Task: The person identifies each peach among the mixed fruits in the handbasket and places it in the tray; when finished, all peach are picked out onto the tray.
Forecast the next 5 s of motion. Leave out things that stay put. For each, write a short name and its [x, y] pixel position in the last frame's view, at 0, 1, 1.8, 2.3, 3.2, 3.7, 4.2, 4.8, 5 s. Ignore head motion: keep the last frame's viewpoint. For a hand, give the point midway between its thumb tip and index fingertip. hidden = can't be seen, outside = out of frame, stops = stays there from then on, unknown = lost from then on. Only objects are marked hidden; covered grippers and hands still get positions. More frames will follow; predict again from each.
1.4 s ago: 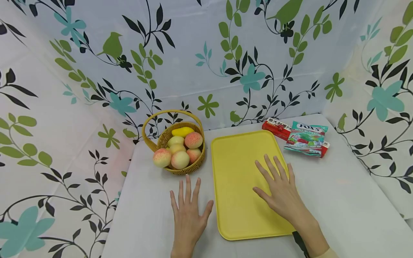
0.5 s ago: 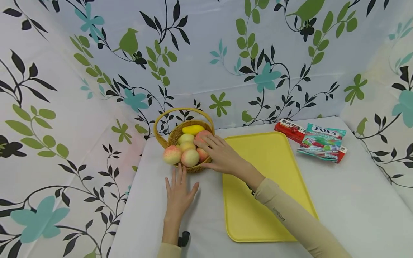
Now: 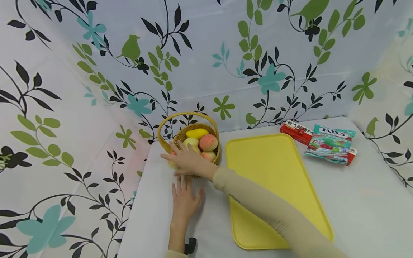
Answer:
pink and yellow peach: [175, 161] [180, 160] [246, 147] [251, 153] hidden hidden [256, 160] stops
right hand: [163, 165] [174, 166] [235, 149] [242, 154] [242, 151] [229, 154] [195, 172] [179, 167] [182, 166]

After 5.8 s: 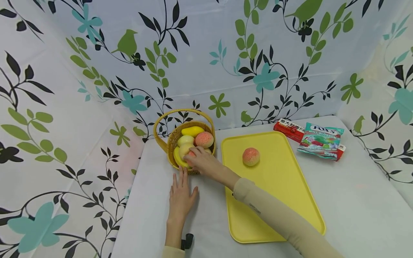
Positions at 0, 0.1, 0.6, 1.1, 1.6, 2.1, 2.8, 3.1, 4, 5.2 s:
pink and yellow peach: [192, 157] [193, 156] [209, 158] [242, 152] [277, 153] [278, 155] [284, 155] stops
right hand: [186, 163] [187, 162] [202, 163] [233, 157] [267, 152] [270, 153] [263, 153] [246, 157] [187, 152] [194, 144]

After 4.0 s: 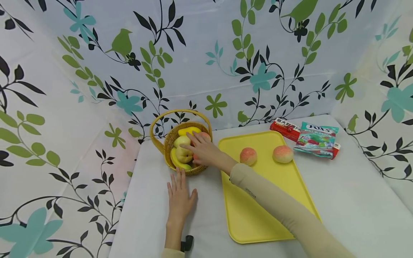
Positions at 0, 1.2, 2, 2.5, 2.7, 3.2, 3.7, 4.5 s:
pink and yellow peach: [203, 138] [200, 139] [215, 148] [259, 159] [271, 164] [278, 173] [276, 174] hidden
right hand: [184, 153] [192, 145] [207, 152] [249, 161] [261, 165] [268, 173] [267, 173] [252, 170]

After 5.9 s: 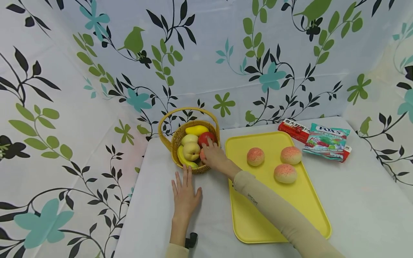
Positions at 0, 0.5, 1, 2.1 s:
pink and yellow peach: [205, 156] [205, 155] [206, 153] [246, 173]
right hand: [199, 151] [199, 154] [199, 152] [237, 173]

